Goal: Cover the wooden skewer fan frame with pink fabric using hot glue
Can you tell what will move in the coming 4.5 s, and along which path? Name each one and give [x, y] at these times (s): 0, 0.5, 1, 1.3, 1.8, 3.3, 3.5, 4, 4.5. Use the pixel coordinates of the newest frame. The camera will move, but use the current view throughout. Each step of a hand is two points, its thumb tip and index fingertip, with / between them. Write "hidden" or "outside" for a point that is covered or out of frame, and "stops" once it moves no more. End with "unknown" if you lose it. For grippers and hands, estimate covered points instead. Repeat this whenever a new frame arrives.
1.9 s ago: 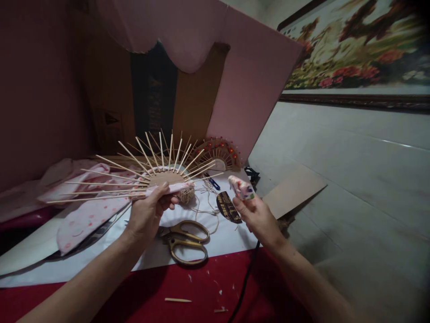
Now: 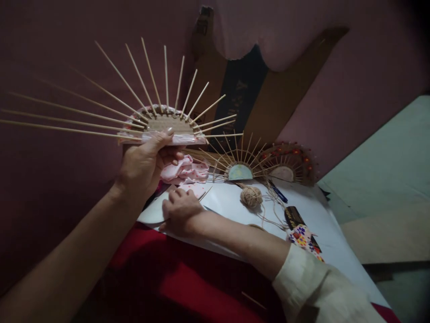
wooden skewer fan frame: [165, 124] [191, 128] [187, 131] [180, 133] [199, 143] [264, 176] stops
pink dotted fabric semicircle: [191, 192] [201, 196] [194, 207] [193, 207] [270, 176] [268, 186] stops
left hand: [174, 134]/[176, 137] [195, 140]/[199, 139] [194, 143]/[194, 144] [188, 142]/[192, 144] [205, 152]/[205, 153] [268, 203]/[267, 196] [268, 203]/[267, 196] [266, 202]/[267, 201] [266, 203]/[268, 201]
right hand: [159, 219]/[169, 204] [178, 221]/[184, 200] [194, 210]/[196, 195] [201, 202]/[202, 193] [293, 179]/[289, 176] [283, 183]/[280, 181] [282, 182]/[280, 181] [281, 183]/[277, 181] [280, 183]/[272, 178]

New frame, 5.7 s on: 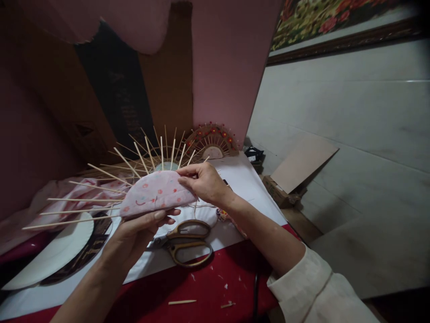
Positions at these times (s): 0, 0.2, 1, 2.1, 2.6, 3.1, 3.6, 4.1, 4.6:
wooden skewer fan frame: [158, 183] [158, 183] [135, 179] [146, 201] [149, 182] [172, 173] [166, 187] stops
pink dotted fabric semicircle: [159, 193] [158, 192] [136, 190] [145, 212] [149, 191] [173, 182] [168, 195] stops
left hand: [165, 210]/[168, 203] [161, 202]/[166, 202] [136, 202]/[135, 202] [149, 223]/[150, 212] [153, 208]/[155, 199] [163, 213]/[158, 213] [173, 213]/[172, 192] stops
right hand: [178, 180]/[170, 175] [178, 181]/[170, 176] [204, 180]/[204, 195] [183, 192]/[177, 197] [179, 179]/[181, 194] [192, 177]/[192, 182] [181, 190]/[182, 199] stops

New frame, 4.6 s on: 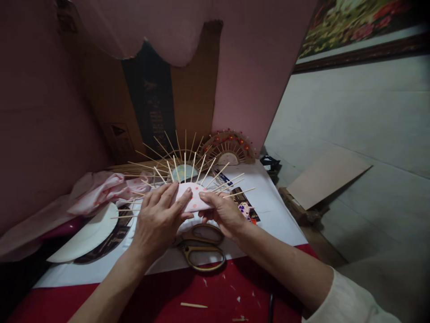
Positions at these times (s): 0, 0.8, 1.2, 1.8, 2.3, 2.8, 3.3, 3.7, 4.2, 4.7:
wooden skewer fan frame: [187, 189] [176, 189] [171, 183] [180, 183] [175, 179] [185, 197] [186, 211] [188, 203] [203, 191] [204, 192]
pink dotted fabric semicircle: [190, 196] [177, 198] [172, 192] [180, 191] [175, 188] [181, 205] [182, 216] [185, 207] [201, 195] [206, 195]
left hand: [189, 212]/[190, 192] [177, 201]/[181, 205] [169, 199]/[171, 195] [175, 197]/[174, 188] [170, 195]/[167, 181] [172, 203]/[173, 189] [177, 196]/[183, 206] [181, 192]/[176, 215] [195, 185]/[193, 163] [208, 189]/[210, 171]
right hand: [200, 194]/[198, 200] [201, 195]/[199, 201] [210, 187]/[195, 201] [197, 201]/[197, 205] [217, 190]/[202, 187] [207, 195]/[199, 198] [203, 212]/[194, 206] [201, 205]/[195, 197] [212, 186]/[201, 182] [212, 188]/[210, 186]

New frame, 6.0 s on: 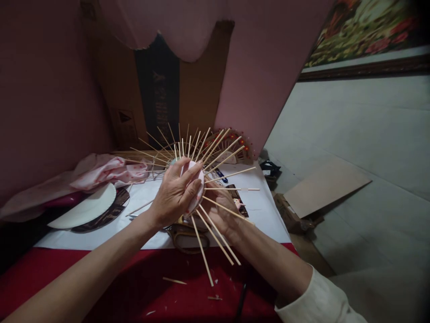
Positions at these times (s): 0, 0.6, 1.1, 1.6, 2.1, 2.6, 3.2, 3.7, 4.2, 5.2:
wooden skewer fan frame: [195, 181] [194, 182] [192, 181] [193, 175] [160, 153] [170, 166] [171, 167] [173, 168] [168, 172] [167, 188]
pink dotted fabric semicircle: [196, 185] [194, 185] [192, 184] [191, 182] [160, 161] [169, 174] [170, 175] [172, 176] [167, 180] [175, 195]
left hand: [198, 180]/[203, 164] [197, 183]/[203, 164] [196, 184]/[202, 165] [178, 174]/[185, 173] [155, 158]/[157, 146] [162, 176]/[170, 165] [173, 180]/[170, 164] [175, 181]/[173, 165] [177, 181]/[175, 170] [171, 200]/[163, 180]
right hand: [201, 174]/[191, 172] [197, 187]/[194, 176] [197, 187]/[192, 179] [206, 182]/[198, 172] [184, 205]/[182, 187] [185, 189]/[184, 198] [194, 183]/[194, 198] [197, 181]/[197, 195] [194, 185]/[194, 194] [200, 184]/[184, 185]

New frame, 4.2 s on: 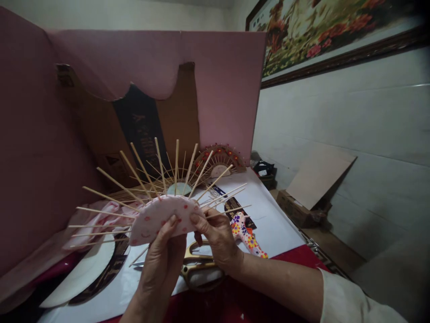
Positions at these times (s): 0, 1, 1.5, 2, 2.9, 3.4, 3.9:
wooden skewer fan frame: [165, 209] [168, 227] [173, 233] [161, 222] [164, 233] [164, 215] [172, 207]
pink dotted fabric semicircle: [166, 218] [177, 232] [182, 236] [164, 232] [167, 242] [169, 223] [176, 215]
left hand: [176, 217]/[172, 205] [174, 239]/[162, 219] [200, 247]/[181, 216] [188, 235]/[185, 223] [192, 238]/[195, 218] [194, 233]/[192, 224] [190, 231]/[193, 229]
right hand: [193, 216]/[196, 224] [199, 214]/[184, 218] [199, 216]/[180, 221] [199, 219]/[192, 227] [202, 225]/[198, 226] [201, 207]/[195, 219] [198, 211]/[197, 214]

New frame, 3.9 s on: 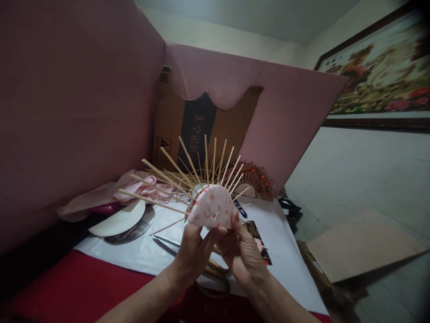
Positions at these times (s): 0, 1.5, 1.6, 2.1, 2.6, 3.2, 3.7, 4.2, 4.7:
wooden skewer fan frame: [211, 199] [213, 201] [213, 200] [193, 190] [195, 194] [199, 213] [194, 197] [187, 193] [202, 205]
pink dotted fabric semicircle: [212, 207] [212, 209] [212, 207] [190, 196] [191, 198] [198, 210] [192, 202] [185, 199] [200, 212]
left hand: [222, 227]/[223, 227] [210, 209]/[213, 209] [213, 211]/[213, 208] [190, 198]/[189, 192] [189, 195]/[195, 190] [202, 202]/[209, 210] [199, 203]/[197, 200] [199, 207]/[193, 202] [215, 221]/[209, 219]
right hand: [234, 213]/[229, 216] [234, 217]/[231, 219] [235, 217]/[231, 219] [195, 253]/[195, 270] [278, 249]/[273, 259] [238, 216]/[236, 228] [242, 207]/[237, 214] [260, 220]/[247, 236] [220, 228]/[217, 229]

